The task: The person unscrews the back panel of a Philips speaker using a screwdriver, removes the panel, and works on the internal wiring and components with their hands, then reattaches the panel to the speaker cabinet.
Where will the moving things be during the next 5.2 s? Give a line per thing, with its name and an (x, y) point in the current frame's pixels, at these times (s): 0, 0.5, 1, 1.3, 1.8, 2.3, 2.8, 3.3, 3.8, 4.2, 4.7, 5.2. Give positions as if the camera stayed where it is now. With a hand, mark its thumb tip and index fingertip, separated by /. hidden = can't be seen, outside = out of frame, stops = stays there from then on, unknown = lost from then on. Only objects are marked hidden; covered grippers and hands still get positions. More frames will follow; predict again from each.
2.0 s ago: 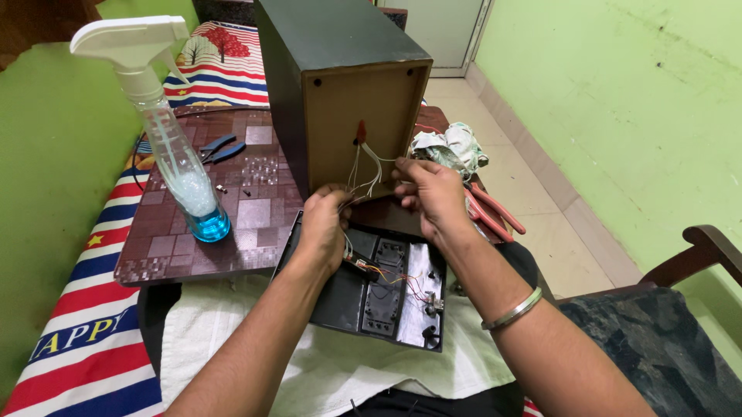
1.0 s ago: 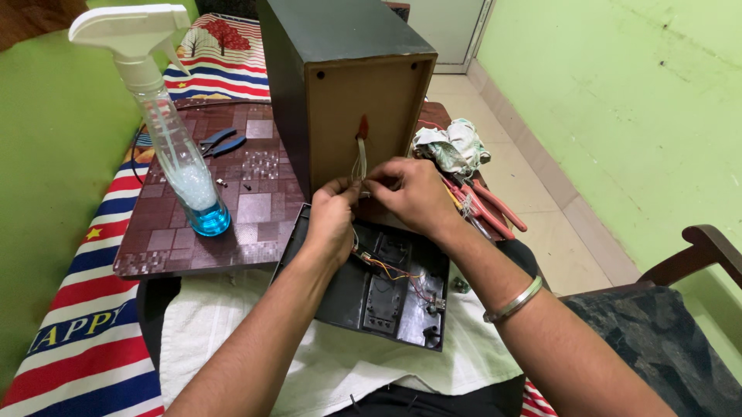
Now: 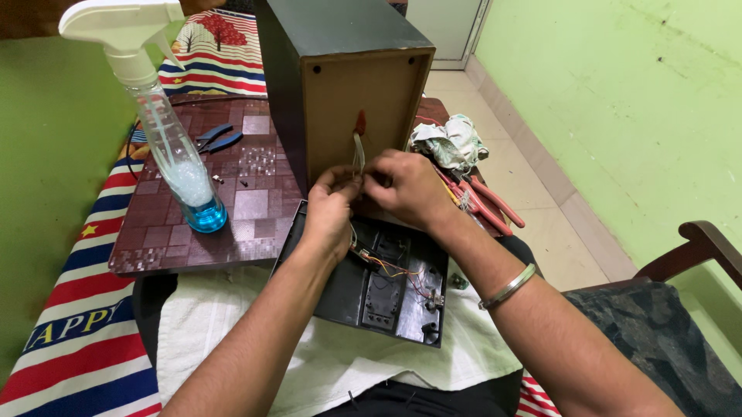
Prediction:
black plastic speaker panel: (362, 275) (362, 275) (362, 275) (362, 275) (366, 274) (394, 245) (389, 237) (388, 230) (389, 231) (387, 230) (384, 231) (371, 236)
small green circuit board: (362, 254) (362, 254) (362, 254) (362, 254) (362, 254) (365, 254) (381, 227) (381, 221) (384, 225) (388, 220) (385, 220) (382, 220)
left hand: (357, 180)/(358, 171) (367, 179)/(369, 172) (360, 178)/(363, 173) (359, 181)/(361, 174) (358, 177)/(358, 167) (373, 272)/(379, 231) (368, 244)/(394, 222) (376, 246)/(392, 230) (378, 253)/(390, 242) (381, 251)/(393, 241) (381, 251)/(393, 241) (373, 250)/(388, 240)
right hand: (367, 181)/(367, 173) (372, 173)/(377, 183) (378, 183)/(376, 170) (447, 218)/(432, 200) (438, 267)/(443, 224) (471, 219)/(475, 174) (460, 199)/(456, 157) (457, 191)/(454, 147) (455, 192)/(454, 149) (456, 192)/(453, 151) (451, 192)/(447, 153) (436, 196)/(434, 161)

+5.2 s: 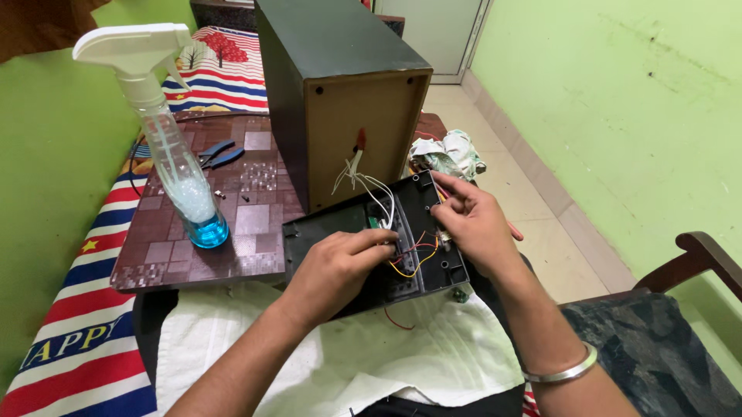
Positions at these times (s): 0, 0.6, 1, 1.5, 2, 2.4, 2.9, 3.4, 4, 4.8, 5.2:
black plastic speaker panel: (371, 249) (346, 258) (340, 263) (342, 261) stops
small green circuit board: (381, 234) (370, 249) (369, 247) (371, 245) (372, 245) (374, 249) (374, 244) stops
left hand: (373, 264)/(388, 254) (367, 255)/(367, 229) (362, 250)/(354, 219) (351, 235)/(348, 214) (355, 234)/(352, 223) (358, 234)/(354, 223) (356, 237)/(361, 217) (354, 240)/(358, 223) (359, 241)/(360, 216) (354, 239)/(360, 220) (353, 238)/(360, 221)
right hand: (434, 209)/(432, 174) (409, 222)/(411, 207) (404, 237)/(405, 225) (390, 253)/(385, 244) (384, 253)/(384, 239) (383, 249)/(386, 241) (385, 249)/(388, 230) (380, 252)/(380, 234) (380, 254)/(379, 234) (386, 262)/(381, 233) (385, 263)/(382, 236)

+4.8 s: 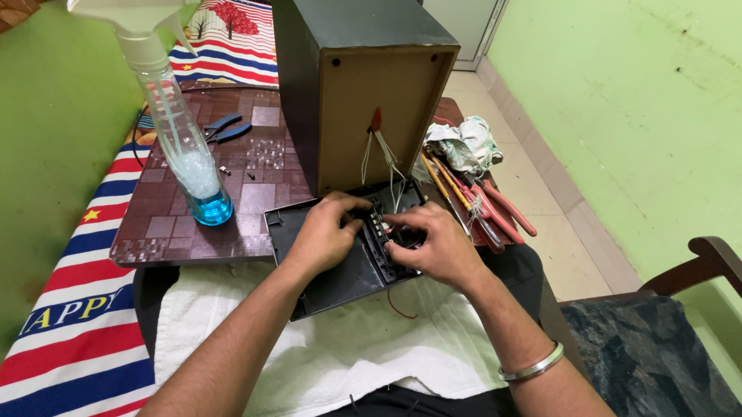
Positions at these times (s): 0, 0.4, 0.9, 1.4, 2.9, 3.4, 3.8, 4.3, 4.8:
black plastic speaker panel: (350, 246) (350, 245) (348, 245) (343, 269) (345, 281) stops
small green circuit board: (380, 227) (380, 228) (383, 228) (379, 247) (380, 255) stops
left hand: (359, 224)/(366, 205) (358, 223)/(367, 206) (379, 229)/(373, 203) (371, 249)/(366, 222) (370, 268)/(363, 232) (380, 271)/(371, 232) stops
right hand: (391, 250)/(388, 220) (390, 250)/(388, 222) (387, 253)/(387, 208) (410, 269)/(397, 243) (403, 307)/(393, 281) (402, 305)/(397, 277) (404, 304)/(401, 275) (423, 302)/(410, 259) (396, 305)/(397, 275)

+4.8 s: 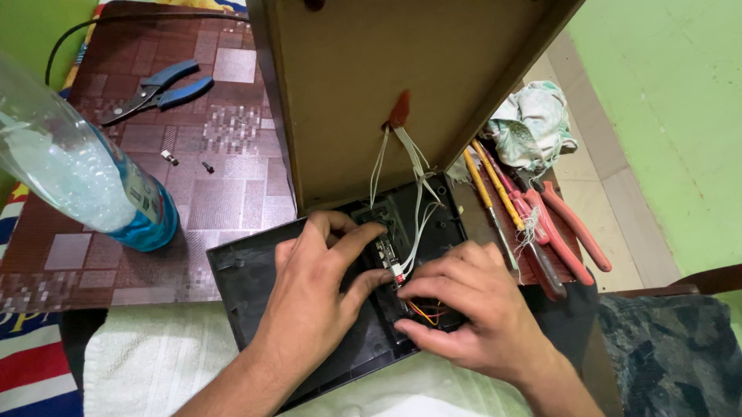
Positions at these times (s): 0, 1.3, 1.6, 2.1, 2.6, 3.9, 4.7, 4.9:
black plastic speaker panel: (343, 292) (347, 288) (347, 289) (349, 287) (348, 287) (348, 287) (349, 284) (349, 278)
left hand: (387, 280)/(378, 228) (351, 273)/(362, 215) (351, 274)/(364, 214) (356, 272)/(375, 223) (361, 268)/(374, 230) (353, 269)/(376, 232) (358, 262)/(372, 228) (367, 253)/(371, 224)
right hand: (406, 328)/(410, 294) (406, 312)/(408, 284) (406, 315)/(408, 286) (406, 314)/(408, 286) (407, 315)/(408, 284) (410, 314)/(411, 285) (404, 310)/(412, 283) (414, 289)/(422, 261)

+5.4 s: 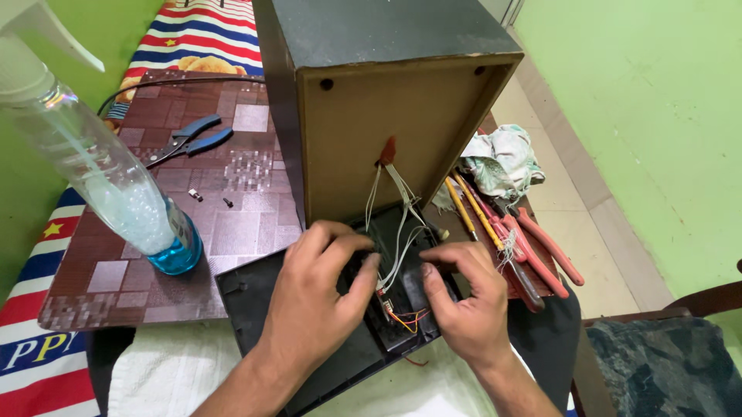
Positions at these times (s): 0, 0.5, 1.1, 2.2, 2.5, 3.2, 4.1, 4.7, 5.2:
left hand: (371, 263)/(366, 244) (406, 246)/(391, 212) (391, 232)/(389, 218) (410, 228)/(395, 218) (401, 218)/(386, 212) (396, 220)/(392, 196) (397, 216)/(395, 199) stops
right hand: (428, 268)/(430, 256) (430, 264)/(433, 249) (421, 234)/(425, 217) (427, 234)/(429, 221) (428, 252)/(421, 236) (431, 219)/(429, 206) (418, 226)/(415, 213) (421, 218)/(417, 219) (427, 223)/(423, 202)

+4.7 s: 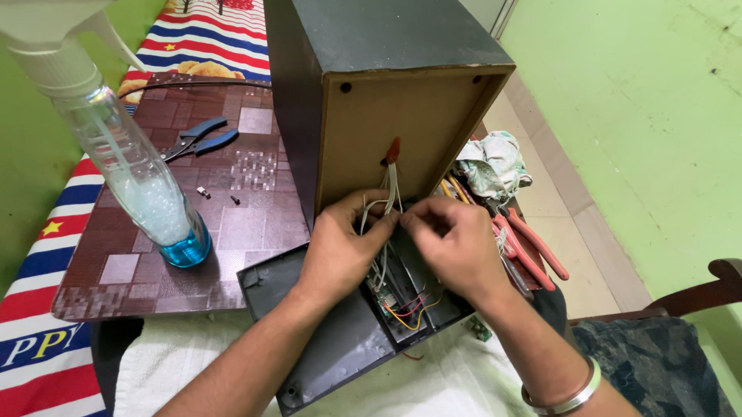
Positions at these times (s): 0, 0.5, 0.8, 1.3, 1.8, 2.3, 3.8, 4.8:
black plastic speaker panel: (354, 306) (354, 306) (354, 306) (354, 306) (354, 306) (354, 306) (354, 306) (425, 279)
left hand: (393, 218)/(393, 200) (395, 216)/(393, 201) (393, 216)/(392, 200) (392, 217)/(393, 199) (393, 215)/(394, 201) (392, 216)/(393, 199) (388, 216)/(388, 201) (418, 357)/(399, 280)
right hand: (416, 220)/(412, 220) (422, 224)/(419, 203) (410, 229)/(411, 212) (410, 211)/(409, 219) (414, 225)/(419, 209) (410, 206)/(409, 216) (406, 224)/(410, 203) (491, 241)/(495, 190)

